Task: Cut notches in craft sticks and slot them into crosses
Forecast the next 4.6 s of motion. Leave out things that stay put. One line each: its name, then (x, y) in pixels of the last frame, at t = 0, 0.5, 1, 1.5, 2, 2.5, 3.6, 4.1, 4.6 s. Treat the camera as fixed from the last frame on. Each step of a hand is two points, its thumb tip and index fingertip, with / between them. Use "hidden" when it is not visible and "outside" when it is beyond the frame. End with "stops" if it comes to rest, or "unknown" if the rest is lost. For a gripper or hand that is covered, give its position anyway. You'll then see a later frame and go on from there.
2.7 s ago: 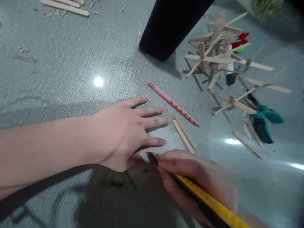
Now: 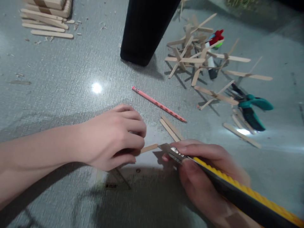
yellow and black utility knife: (230, 189) (199, 194) (185, 193) (180, 198) (182, 197) (190, 191) (215, 195) (199, 194) (195, 194)
wooden craft stick: (144, 149) (136, 153) (137, 153) (137, 153) (137, 153) (137, 154) (140, 152) stops
left hand: (138, 156)/(136, 157) (130, 162)/(156, 146) (133, 165)/(157, 144) (136, 164)/(157, 145) (136, 162)/(157, 145) (134, 164)/(157, 144) (137, 140)/(131, 150) (138, 141)/(136, 149) (137, 142)/(136, 148)
right hand: (181, 158)/(177, 155) (156, 164)/(150, 165) (154, 165)/(148, 166) (149, 167)/(148, 175) (152, 166)/(148, 174) (155, 162)/(148, 161) (162, 160)/(157, 161) (153, 162)/(146, 162) (154, 162)/(148, 162)

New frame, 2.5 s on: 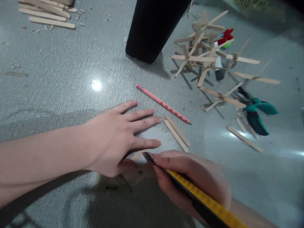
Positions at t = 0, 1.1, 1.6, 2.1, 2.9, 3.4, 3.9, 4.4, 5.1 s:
yellow and black utility knife: (199, 198) (228, 204) (209, 203) (205, 202) (193, 207) (199, 206) (200, 200) (196, 207) (198, 203)
left hand: (136, 165)/(160, 145) (141, 140)/(133, 150) (141, 142)/(139, 150) (140, 142)/(139, 149) (135, 140)/(135, 149) (136, 140)/(135, 150) (137, 142)/(135, 150) (134, 140)/(134, 149) (132, 141)/(135, 150)
right hand: (159, 165)/(153, 164) (166, 163)/(163, 165) (157, 164)/(152, 166) (158, 164)/(153, 166) (154, 167)/(156, 179) (161, 170)/(157, 177) (158, 166)/(153, 165) (157, 169)/(155, 179) (157, 165)/(152, 167)

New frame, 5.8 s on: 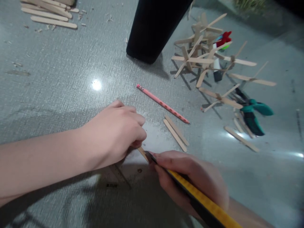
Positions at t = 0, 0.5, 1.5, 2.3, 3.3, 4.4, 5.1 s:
yellow and black utility knife: (199, 199) (190, 198) (197, 197) (196, 197) (202, 199) (205, 201) (198, 201)
right hand: (161, 165)/(159, 167) (155, 164)/(152, 168) (156, 164)/(151, 163) (157, 164)/(153, 164) (160, 164)/(157, 167) (158, 166)/(156, 167) (157, 167)/(154, 168)

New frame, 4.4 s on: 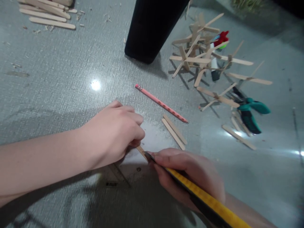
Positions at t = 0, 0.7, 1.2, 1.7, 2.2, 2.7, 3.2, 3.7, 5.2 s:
yellow and black utility knife: (202, 198) (195, 198) (195, 196) (195, 200) (236, 202) (203, 212) (203, 205) hidden hidden
wooden craft stick: (140, 149) (140, 149) (140, 150) (140, 149) (145, 154) (141, 150) stops
right hand: (157, 165)/(154, 165) (156, 165)/(152, 166) (156, 163)/(152, 162) (156, 165)/(150, 167) (168, 161)/(167, 161) (156, 166)/(149, 166) (155, 163)/(150, 167) unknown

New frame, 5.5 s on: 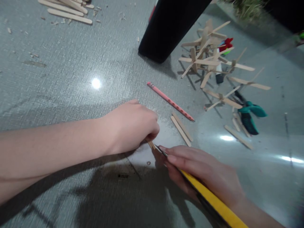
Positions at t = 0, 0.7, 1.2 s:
yellow and black utility knife: (207, 195) (197, 199) (204, 194)
right hand: (169, 161)/(162, 160) (164, 162)/(156, 168) (168, 162)/(160, 160)

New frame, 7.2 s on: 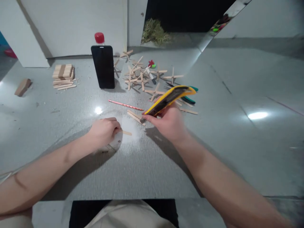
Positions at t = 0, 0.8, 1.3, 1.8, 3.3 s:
yellow and black utility knife: (169, 99) (161, 119) stops
wooden craft stick: (124, 132) (123, 129) (123, 131) (120, 132) (111, 118)
wooden craft stick: (135, 118) (135, 118) (135, 118) (135, 118) (127, 123)
left hand: (115, 128)/(117, 132) (119, 133)/(116, 125) (101, 121)/(104, 119) (113, 132)/(116, 127) (114, 128)/(115, 125)
right hand: (141, 117)/(151, 107) (121, 134)/(120, 131) (130, 130)/(129, 129) (126, 132)/(125, 132) (128, 126)/(127, 127)

